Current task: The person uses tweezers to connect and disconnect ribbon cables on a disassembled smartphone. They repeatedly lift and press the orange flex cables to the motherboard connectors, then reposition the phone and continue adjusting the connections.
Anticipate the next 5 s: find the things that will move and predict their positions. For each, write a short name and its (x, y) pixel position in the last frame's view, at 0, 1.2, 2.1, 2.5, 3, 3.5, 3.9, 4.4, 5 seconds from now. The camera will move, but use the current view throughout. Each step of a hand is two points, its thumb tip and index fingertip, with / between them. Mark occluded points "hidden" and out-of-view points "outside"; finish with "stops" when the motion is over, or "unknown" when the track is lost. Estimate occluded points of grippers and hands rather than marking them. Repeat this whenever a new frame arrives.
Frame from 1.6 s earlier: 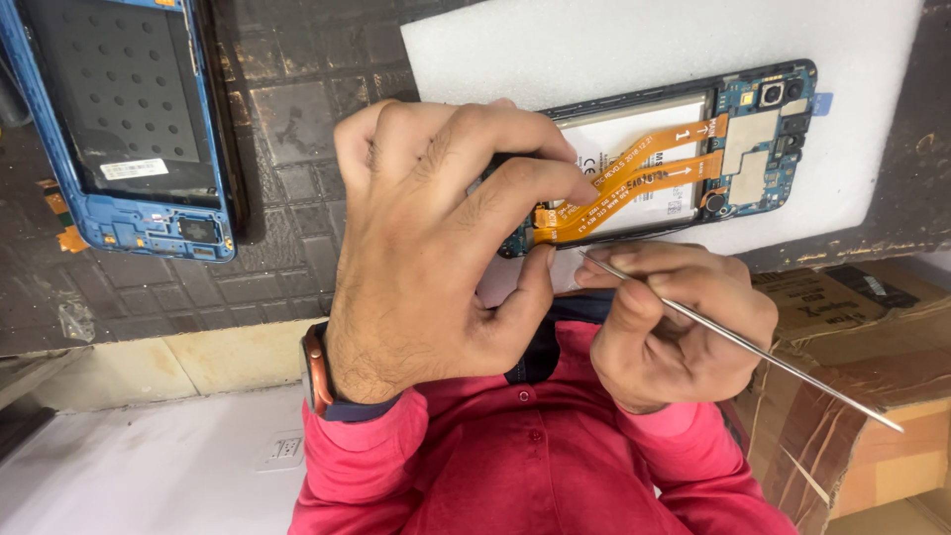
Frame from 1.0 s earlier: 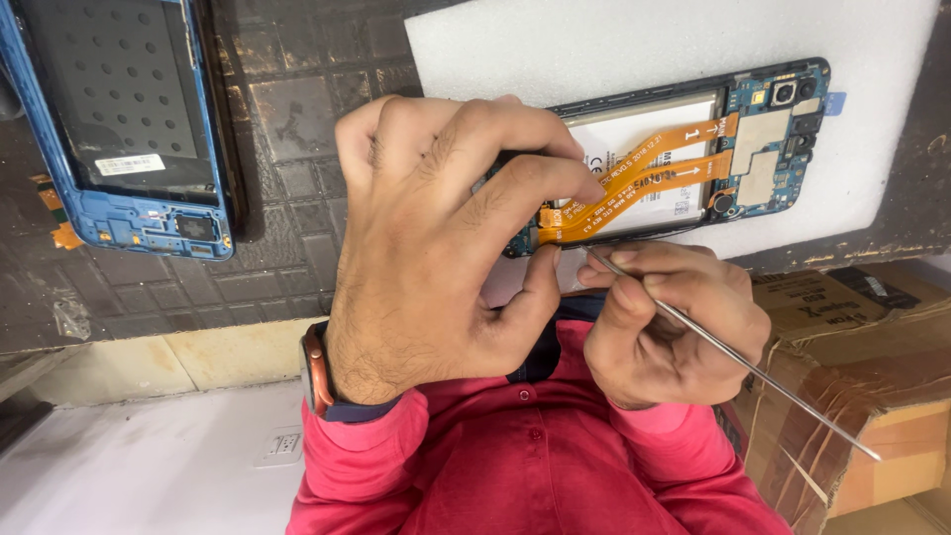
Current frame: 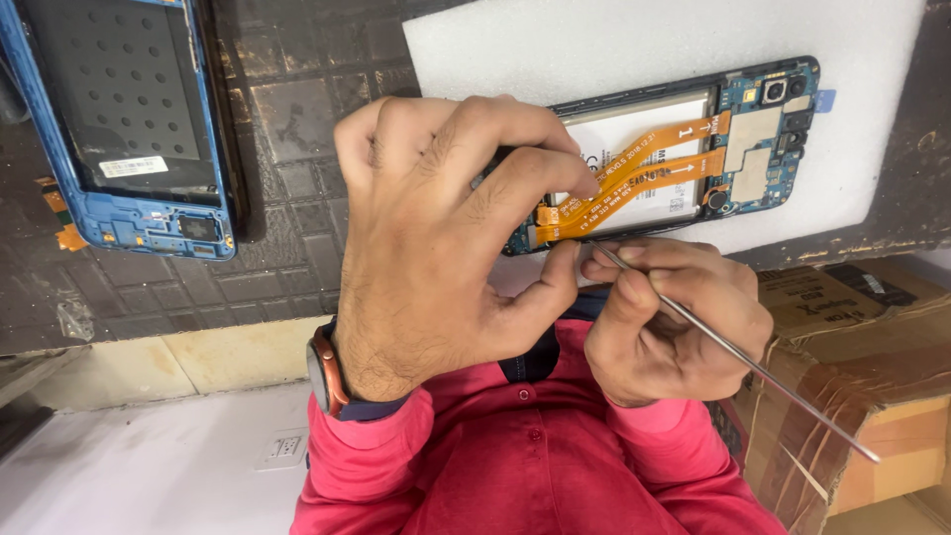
long metal tweezers: (737, 352) (771, 322) (769, 343) (792, 327) (806, 316) (802, 318) (783, 359) (812, 343) (811, 342)
left hand: (562, 248)/(570, 189) (594, 241)/(566, 187) (595, 245)/(577, 191) (594, 243)/(575, 192) (594, 243)/(572, 192) (612, 238)/(560, 190) (614, 245)/(559, 197) (612, 236)/(558, 191) (629, 231)/(556, 185)
right hand: (628, 265)/(680, 268) (665, 262)/(709, 255) (657, 259)/(707, 260) (674, 256)/(719, 252) (698, 252)/(737, 257) (691, 251)/(734, 255) (676, 261)/(732, 264) (704, 262)/(752, 262) (712, 270)/(758, 268)

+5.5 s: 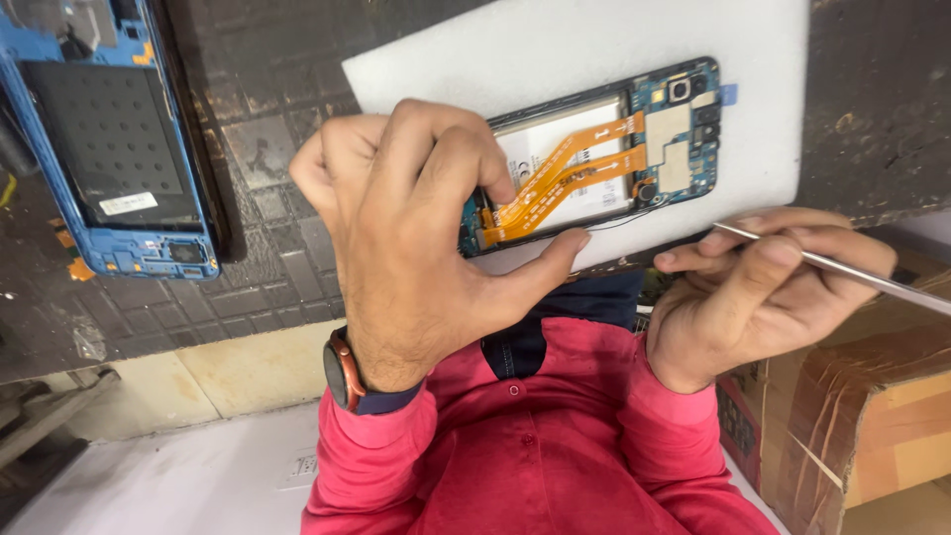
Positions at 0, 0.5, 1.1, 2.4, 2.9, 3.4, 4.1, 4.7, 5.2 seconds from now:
long metal tweezers: (847, 270) (896, 275) (916, 296) (855, 316) (851, 315) (846, 318) (856, 316) (863, 330) (850, 307)
left hand: (573, 236)/(495, 200) (569, 225)/(513, 202) (554, 220)/(509, 214) unknown
right hand: (784, 244)/(797, 244) (803, 231)/(815, 226) (807, 251)/(839, 241) (765, 255)/(794, 257) (766, 260)/(792, 262) (763, 260)/(787, 260) (770, 258)/(794, 255) (772, 281)/(796, 261) (776, 263)/(806, 245)

